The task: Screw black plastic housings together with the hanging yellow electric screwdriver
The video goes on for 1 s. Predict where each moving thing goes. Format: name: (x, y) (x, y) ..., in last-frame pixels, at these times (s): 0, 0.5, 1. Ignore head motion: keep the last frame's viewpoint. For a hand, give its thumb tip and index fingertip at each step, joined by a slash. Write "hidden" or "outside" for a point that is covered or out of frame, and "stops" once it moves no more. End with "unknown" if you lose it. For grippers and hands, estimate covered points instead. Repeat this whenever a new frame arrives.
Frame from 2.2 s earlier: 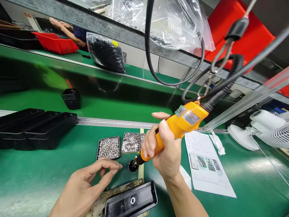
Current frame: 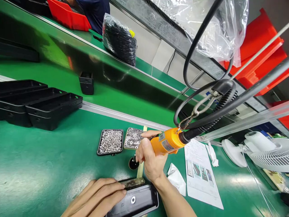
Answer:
yellow electric screwdriver: (165, 143) (163, 143) (232, 174)
right hand: (143, 137)/(143, 136) (141, 138)/(141, 137) (193, 153)/(187, 156)

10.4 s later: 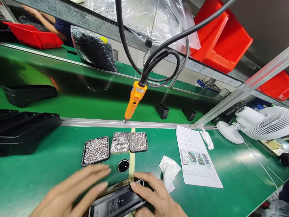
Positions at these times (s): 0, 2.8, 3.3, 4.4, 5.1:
yellow electric screwdriver: (135, 100) hidden (150, 111) (167, 137) (163, 139)
left hand: (101, 185)/(109, 168) (99, 154)/(98, 150) (99, 148)/(99, 151) (105, 178)/(109, 187) (104, 179)/(108, 166)

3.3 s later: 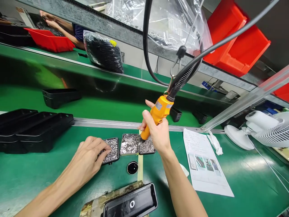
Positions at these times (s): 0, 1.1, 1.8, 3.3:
yellow electric screwdriver: (158, 113) (181, 141) (176, 143) (166, 141)
black plastic housing: (131, 204) (132, 204) (132, 205) (142, 206)
left hand: (109, 150)/(109, 152) (119, 181)/(123, 190) (116, 181)/(121, 168) outside/(125, 191)
right hand: (143, 109)/(144, 102) (151, 139)/(142, 137) (139, 140)/(135, 141) (132, 140)/(133, 142)

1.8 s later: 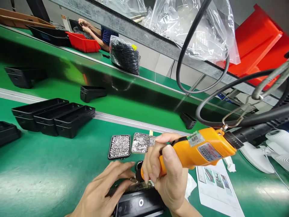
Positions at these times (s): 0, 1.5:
yellow electric screwdriver: (192, 151) (168, 147)
black plastic housing: (139, 204) (147, 207)
left hand: (129, 177)/(135, 165) outside/(135, 188)
right hand: (166, 142)/(161, 142) (150, 140)/(150, 142)

